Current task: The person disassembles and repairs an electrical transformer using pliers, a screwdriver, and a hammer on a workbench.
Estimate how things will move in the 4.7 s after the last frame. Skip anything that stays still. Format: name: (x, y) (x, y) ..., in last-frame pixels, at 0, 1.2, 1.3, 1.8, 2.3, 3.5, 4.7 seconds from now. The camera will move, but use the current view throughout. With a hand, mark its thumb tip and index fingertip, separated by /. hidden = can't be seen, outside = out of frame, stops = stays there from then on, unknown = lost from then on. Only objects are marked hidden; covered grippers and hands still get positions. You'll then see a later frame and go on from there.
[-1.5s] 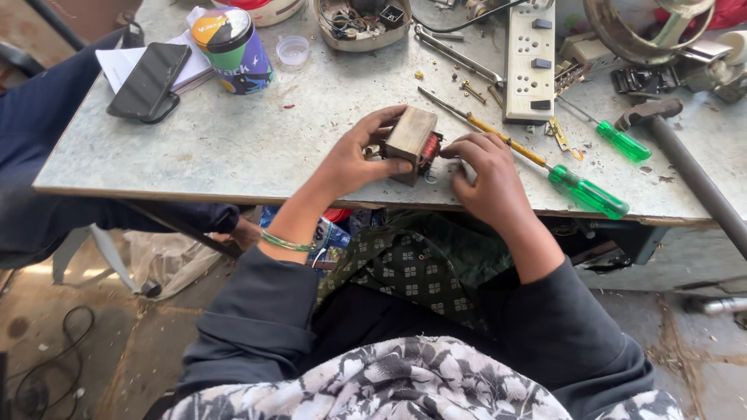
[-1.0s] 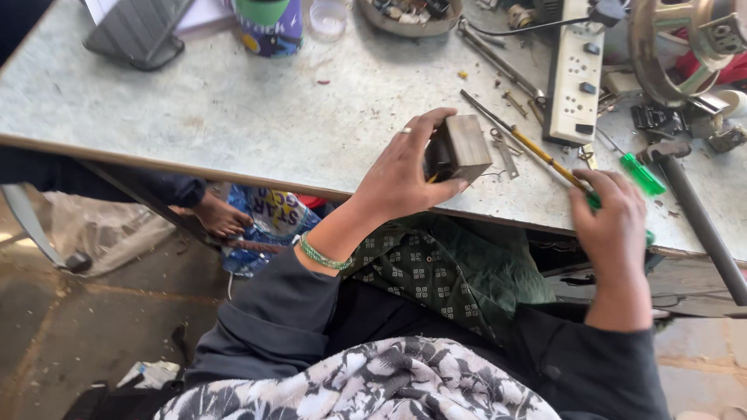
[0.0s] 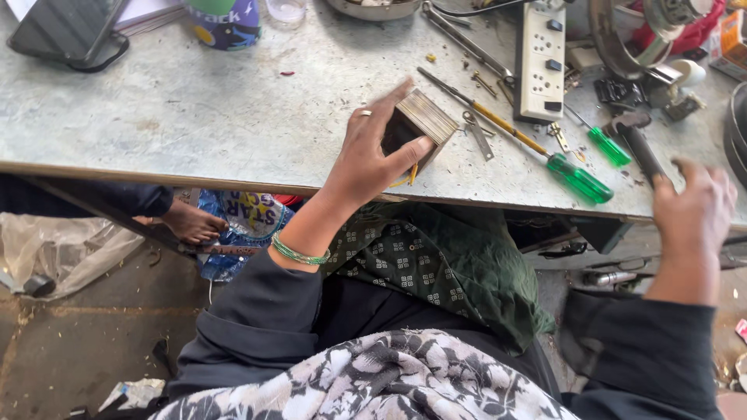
small transformer with yellow wires: (420, 128) (432, 142) (433, 143) (432, 147) (435, 142) (391, 136) (389, 145)
claw hammer: (649, 163) (592, 194) (592, 196) (507, 152) (562, 137) (599, 239) (553, 140)
left hand: (432, 149)/(404, 78) (425, 186)/(431, 106) (423, 182)/(433, 107) (422, 180)/(434, 112) (422, 180)/(430, 111) (407, 127)/(383, 90) (370, 173)/(361, 123)
right hand: (660, 183)/(679, 168) (573, 236)/(600, 178) (577, 230)/(590, 178) (521, 190)/(506, 151) (539, 171)/(544, 119) (558, 256)/(582, 222) (516, 174)/(527, 130)

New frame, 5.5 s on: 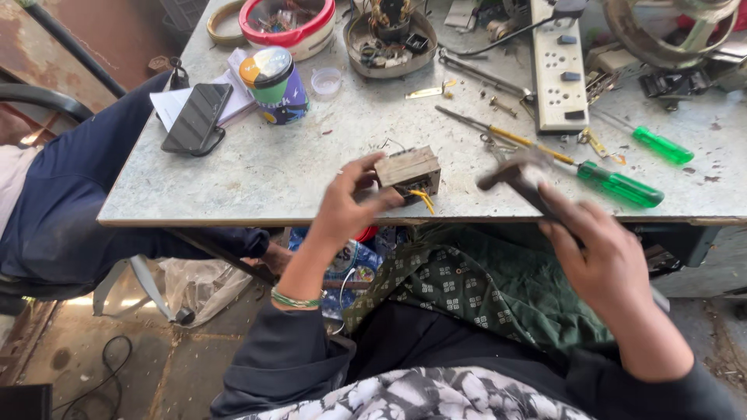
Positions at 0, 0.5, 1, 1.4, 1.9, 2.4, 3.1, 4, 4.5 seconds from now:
small transformer with yellow wires: (409, 175) (409, 178) (407, 175) (406, 173) (432, 150) (417, 159) (416, 177) (410, 178) (406, 174)
claw hammer: (539, 196) (504, 123) (495, 172) (509, 181) (608, 199) (572, 215) (518, 152) (471, 164) (540, 153)
left hand: (394, 193)/(378, 155) (401, 208)/(387, 160) (403, 208)/(386, 159) (406, 209)/(376, 144) (426, 183)/(415, 144) (431, 178)/(395, 129) (429, 213)/(396, 147) (421, 214)/(392, 149) (418, 211)/(388, 147)
right hand: (546, 232)/(546, 189) (508, 151)/(509, 103) (512, 211)/(500, 171) (520, 218)/(519, 175) (591, 226)/(599, 188) (569, 245)/(582, 206) (536, 189)/(519, 145) (499, 207)/(483, 160) (537, 191)/(537, 148)

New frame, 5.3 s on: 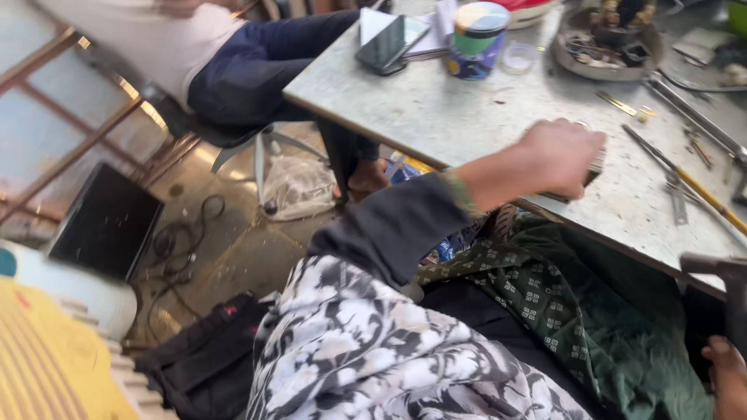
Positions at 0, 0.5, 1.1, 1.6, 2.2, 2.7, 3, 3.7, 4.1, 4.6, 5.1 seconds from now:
small transformer with yellow wires: (587, 169) (587, 167) (573, 185) (574, 185) (567, 172) (570, 175) (563, 180) (570, 185) (568, 181) (567, 172) (540, 179)
claw hammer: (733, 297) (737, 312) outside (694, 212) outside (705, 318) (684, 299) (745, 193) (735, 297) (707, 321) outside
left hand: (572, 188)/(587, 148) (591, 183)/(584, 137) (559, 203)/(566, 159) (560, 202)/(567, 155) (572, 198)/(565, 122) (578, 193)/(574, 148) (564, 193)/(559, 143) (562, 216)/(568, 162) (583, 193)/(580, 146) (562, 165)/(558, 130) (515, 195)/(520, 156)
right hand: (711, 315)/(707, 321) (708, 346)/(745, 306) (727, 255)/outside (683, 263)/(704, 212) (736, 331)/outside (653, 336)/(698, 302) (643, 326)/(679, 283) (709, 242)/(746, 187) (692, 326)/(740, 290) (665, 344)/(707, 311) (687, 271)/(730, 222)

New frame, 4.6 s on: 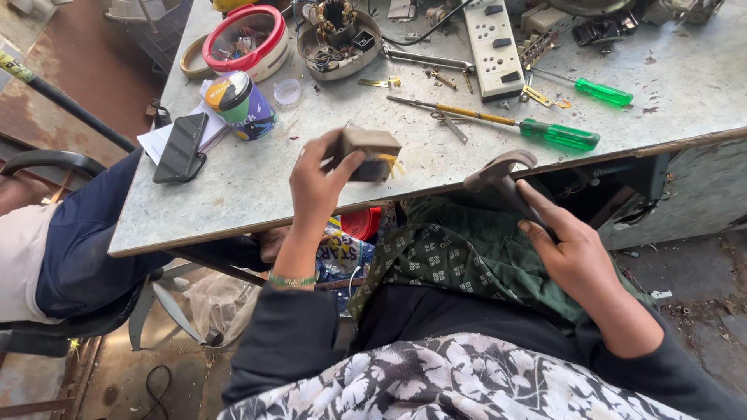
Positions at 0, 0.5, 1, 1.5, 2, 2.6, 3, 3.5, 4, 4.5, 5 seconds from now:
small transformer with yellow wires: (370, 155) (362, 171) (358, 168) (359, 172) (354, 176) (357, 173) (352, 161) (372, 246) (490, 320) (540, 282) (537, 264)
long screwdriver with green handle and yellow shaft: (502, 120) (502, 120) (502, 120) (502, 120) (502, 120) (639, 131) (649, 175) (567, 242) (497, 340) (564, 299) (566, 276)
claw hammer: (516, 198) (439, 134) (395, 145) (694, 93) (672, 91) stops
green patterned cloth: (467, 257) (467, 257) (467, 257) (467, 257) (467, 257) (467, 257) (467, 257) (467, 257) (467, 257) (467, 257) (443, 242)
left hand: (360, 154)/(341, 130) (354, 195)/(336, 165) (352, 196)/(333, 167) (359, 197)/(332, 171) (356, 204)/(332, 165) (364, 209)/(358, 139) (370, 183)/(351, 130) (336, 222)/(371, 224) (459, 271)/(497, 307) (429, 255)/(426, 238) (375, 230)/(376, 220)
right hand: (523, 226)/(527, 183) (472, 177)/(461, 129) (445, 180)/(428, 148) (701, 119)/(712, 79) (567, 134)/(567, 118) (626, 185)/(632, 168) (637, 195)/(633, 178) (576, 278)/(565, 260) (497, 363)/(492, 292) (544, 321)/(569, 256) (538, 302)/(553, 243)

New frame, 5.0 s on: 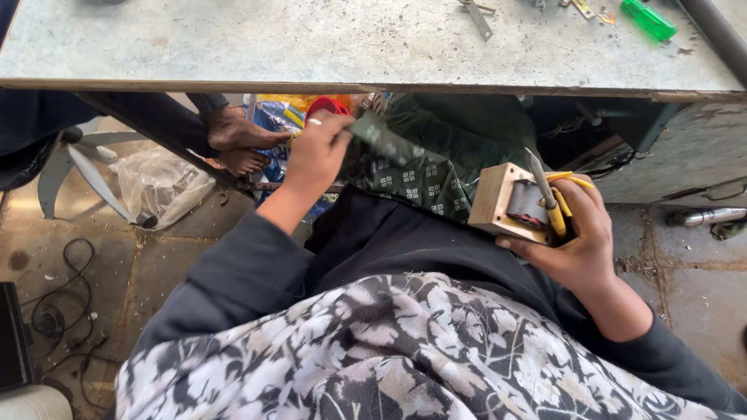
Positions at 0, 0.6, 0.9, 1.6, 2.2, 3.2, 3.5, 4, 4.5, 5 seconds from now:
small transformer with yellow wires: (516, 203) (454, 244) (430, 259) (430, 239) (416, 233) stops
long screwdriver with green handle and yellow shaft: (557, 218) (496, 250) (449, 255) (523, 304) (547, 304) stops
green patterned cloth: (432, 157) (470, 167) (468, 170) (462, 191) (466, 195) stops
left hand: (346, 134)/(349, 123) (405, 215)/(445, 219) (389, 217)/(428, 225) (387, 198)/(438, 215) (372, 192)/(427, 209) (373, 194)/(427, 212) (374, 193)/(430, 211) (374, 192)/(431, 211) stops
right hand: (505, 241)/(540, 184) (459, 289)/(468, 204) (437, 302)/(433, 224) (568, 345)/(537, 298) (586, 347)/(563, 305) stops

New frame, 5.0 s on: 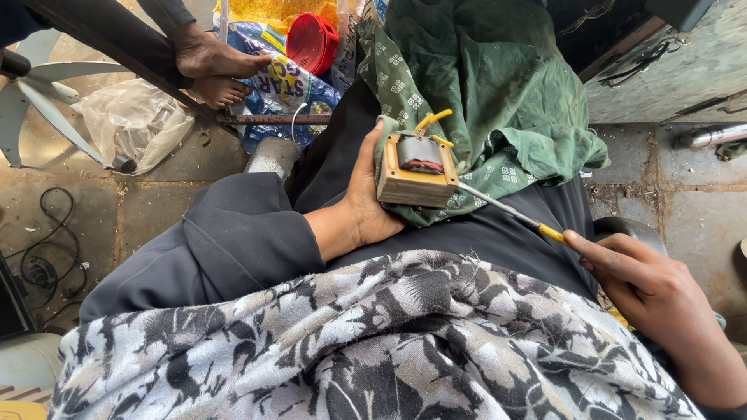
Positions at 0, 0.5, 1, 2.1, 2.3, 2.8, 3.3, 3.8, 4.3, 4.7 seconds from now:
small transformer with yellow wires: (418, 169) (418, 175) (418, 176) (418, 174) (419, 175) (425, 182) (417, 205) (415, 227) (412, 211) (414, 215)
long screwdriver with green handle and yellow shaft: (552, 233) (552, 241) (554, 242) (557, 239) (556, 239) (541, 230) (541, 240) (536, 256) (550, 241) (562, 237)
green patterned cloth: (479, 108) (477, 109) (477, 110) (477, 108) (477, 108) (479, 110) (485, 117) stops
left hand: (374, 121)/(434, 145) (378, 126)/(434, 147) (376, 127)/(433, 148) (376, 126)/(432, 147) (378, 128)/(434, 149) (383, 130)/(442, 153) (385, 136)/(446, 165) (404, 159)/(454, 195) (397, 147)/(446, 174) (403, 155)/(451, 183)
right hand: (586, 275)/(566, 234) (595, 282)/(569, 241) (600, 284)/(573, 243) (594, 280)/(578, 239) (598, 280)/(574, 238) (578, 270)/(556, 230) (580, 276)/(557, 239) (577, 279)/(551, 247) (598, 280)/(569, 244) (599, 258)/(571, 235)

